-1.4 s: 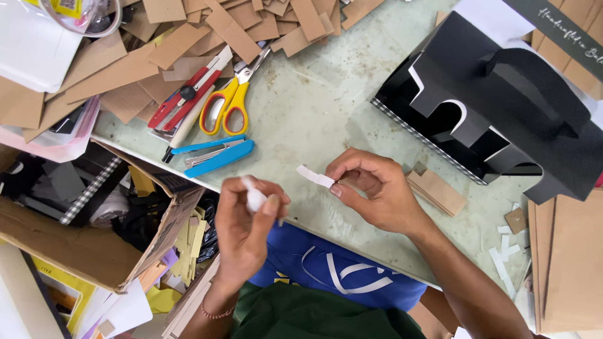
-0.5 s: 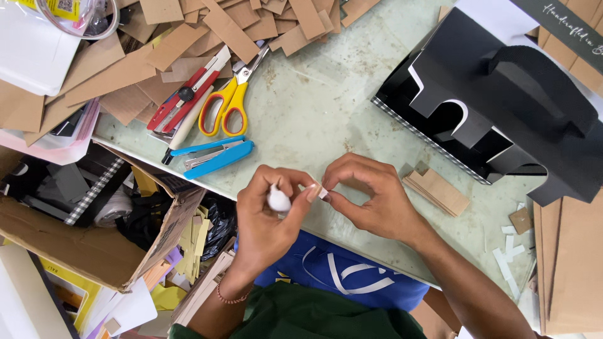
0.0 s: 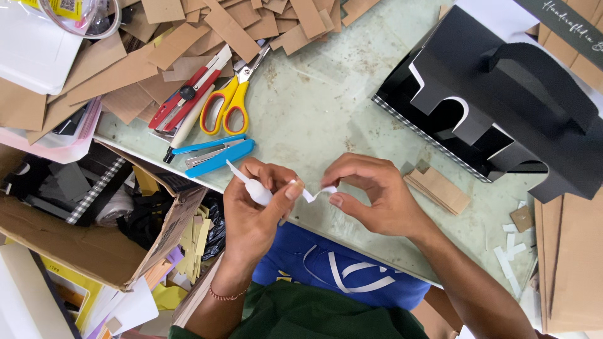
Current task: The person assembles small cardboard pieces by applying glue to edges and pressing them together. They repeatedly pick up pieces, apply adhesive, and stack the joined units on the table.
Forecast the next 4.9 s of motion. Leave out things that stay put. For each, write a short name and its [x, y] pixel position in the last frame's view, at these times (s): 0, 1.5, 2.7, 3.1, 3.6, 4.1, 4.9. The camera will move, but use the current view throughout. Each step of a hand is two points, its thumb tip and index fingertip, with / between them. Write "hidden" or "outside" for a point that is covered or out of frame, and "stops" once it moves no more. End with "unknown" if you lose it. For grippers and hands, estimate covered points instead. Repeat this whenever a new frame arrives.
small white glue bottle: [256, 190] [296, 204] [320, 205] [311, 221] [316, 215] [298, 229] [247, 272]
white paper strip: [316, 194] [331, 175] [341, 164] [340, 167] [341, 167] [341, 143] hidden
left hand: [298, 184]/[270, 188] [310, 201]/[322, 197] [320, 203]/[341, 213] [309, 203]/[334, 219] [313, 208]/[338, 216] [295, 215]/[322, 229] [236, 265]/[273, 264]
right hand: [329, 195]/[321, 182] [337, 186]/[331, 182] [346, 173]/[348, 178] [345, 173]/[349, 181] [347, 170]/[349, 176] [347, 156]/[350, 153] [245, 263]/[257, 270]

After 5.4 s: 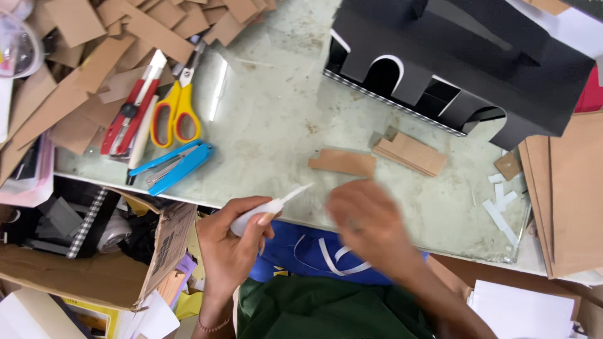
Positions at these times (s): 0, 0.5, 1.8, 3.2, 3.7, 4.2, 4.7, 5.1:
small white glue bottle: [259, 215] [296, 179] [301, 175] [333, 180] [297, 181] [231, 137] [237, 141] [239, 141]
notched brown cardboard piece: [415, 153] [415, 153] [415, 153] [415, 153] [415, 153] [415, 153] [406, 149] [392, 153]
left hand: [267, 210]/[272, 205] [307, 180]/[293, 171] [319, 174]/[304, 166] [352, 179]/[337, 170] [316, 180]/[298, 171] [240, 146]/[228, 133] [250, 143]/[234, 127] [248, 147]/[238, 131]
right hand: [331, 209]/[330, 207] [368, 173]/[371, 165] [369, 168]/[374, 156] [369, 168]/[379, 153] [371, 168]/[380, 154] [390, 176]/[396, 169] [410, 154]/[412, 151] [391, 167]/[393, 167]

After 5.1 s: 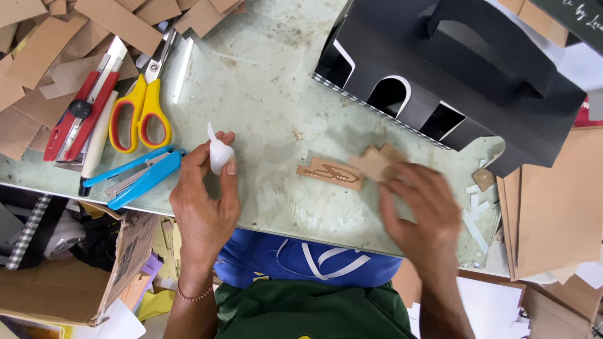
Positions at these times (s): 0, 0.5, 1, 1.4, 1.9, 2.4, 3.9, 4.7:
notched brown cardboard piece: [330, 172] hidden hidden hidden hidden hidden hidden [330, 218]
notched brown cardboard piece: [379, 165] [328, 171] [323, 169] [322, 170] [322, 170] [322, 169] [328, 172] [330, 224]
left hand: [229, 160]/[217, 143] [231, 161]/[218, 142] [232, 160]/[220, 141] [231, 160]/[221, 141] [232, 160]/[222, 143] [231, 159]/[222, 142] [237, 162]/[218, 137] [328, 249]/[318, 204]
right hand: [380, 184]/[383, 185] [335, 183]/[339, 182] [333, 180]/[336, 182] [332, 182]/[334, 181] [333, 181]/[337, 183] [333, 181]/[335, 182] [332, 181]/[333, 173] [339, 233]/[349, 232]

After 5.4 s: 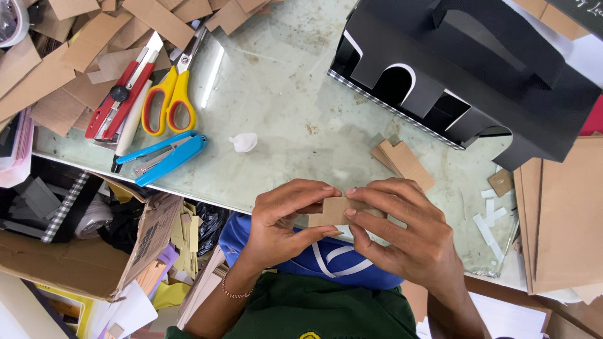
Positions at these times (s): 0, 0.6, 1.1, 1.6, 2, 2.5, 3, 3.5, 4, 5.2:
notched brown cardboard piece: [341, 213] [337, 209] [335, 210] [329, 210] [341, 215] [341, 202] [345, 195] [337, 199] stops
notched brown cardboard piece: [341, 211] [337, 207] [335, 208] [329, 208] [341, 213] [341, 200] [345, 193] [337, 197] stops
left hand: [339, 232]/[332, 192] [326, 224]/[322, 191] [323, 228]/[317, 193] [326, 224]/[321, 192] [338, 222]/[335, 215] [330, 207]/[325, 197] [326, 199]/[329, 187] [334, 200]/[332, 194] [326, 201]/[328, 197] [328, 198]/[328, 198]
right hand: [349, 218]/[349, 215] [345, 223]/[341, 210] [346, 221]/[336, 213] [346, 214]/[338, 210] [346, 221]/[350, 210] [355, 206]/[362, 195] [357, 201]/[362, 191] [340, 202]/[344, 195] [332, 202]/[333, 201] [348, 198]/[350, 200]

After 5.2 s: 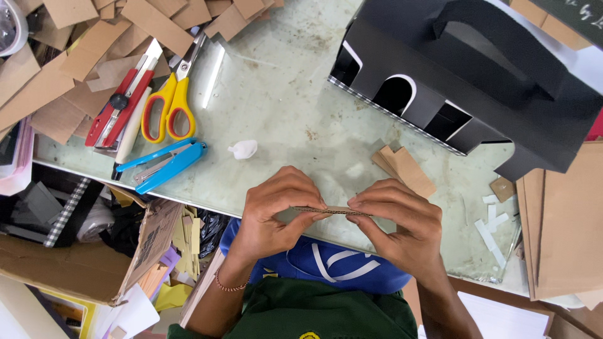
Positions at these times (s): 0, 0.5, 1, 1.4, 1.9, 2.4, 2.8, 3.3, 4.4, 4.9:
small white glue bottle: [244, 149] [244, 149] [244, 149] [244, 149] [244, 149] [244, 149] [244, 149] [277, 196] [334, 213] [319, 208]
notched brown cardboard piece: [334, 212] [338, 219] [330, 224] [335, 204] [336, 182] [339, 181] hidden hidden hidden hidden
notched brown cardboard piece: [334, 210] [338, 217] [331, 221] [335, 203] [336, 181] [339, 180] [336, 177] [351, 179] stops
left hand: [328, 210]/[328, 210] [336, 216]/[333, 217] [335, 216]/[327, 222] [331, 225]/[324, 185] [325, 206]/[309, 175] [257, 175]/[198, 154] [274, 159]/[236, 128] [292, 205]/[273, 178] [359, 214]/[346, 202] [343, 207]/[332, 196]
right hand: [349, 209]/[351, 211] [346, 214]/[350, 216] [345, 217]/[348, 219] [354, 210]/[353, 203] [352, 192]/[351, 183] [352, 196]/[335, 182] [355, 197]/[341, 185] [369, 203]/[371, 189] [375, 199]/[391, 181] [375, 199]/[391, 183]

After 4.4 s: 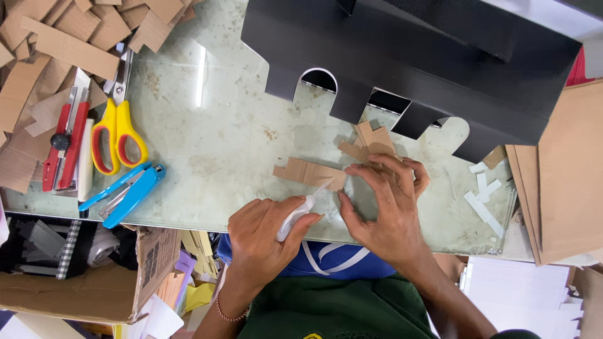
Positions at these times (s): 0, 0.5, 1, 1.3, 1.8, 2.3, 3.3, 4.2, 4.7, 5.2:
small white glue bottle: [295, 216] [277, 214] [256, 219] [265, 221] [268, 223] [174, 174] [169, 173] stops
notched brown cardboard piece: [377, 143] [377, 143] [377, 143] [377, 143] [377, 143] [377, 151] [297, 175] [297, 175] [298, 177] [302, 178]
left hand: [319, 214]/[304, 203] [300, 210]/[288, 200] [278, 213]/[261, 206] [287, 217]/[274, 206] [284, 219]/[281, 208] [186, 169]/[176, 162] [195, 179]/[154, 163] [197, 176]/[163, 162] [198, 177]/[156, 163] [192, 195]/[128, 174]
right hand: [341, 191]/[351, 171] [341, 191]/[352, 173] [339, 192]/[350, 173] [338, 191]/[350, 173] [339, 191]/[351, 173] [368, 168]/[388, 147] [299, 186]/[301, 177] [300, 187]/[305, 172] [302, 190]/[307, 170] [316, 188]/[319, 163]

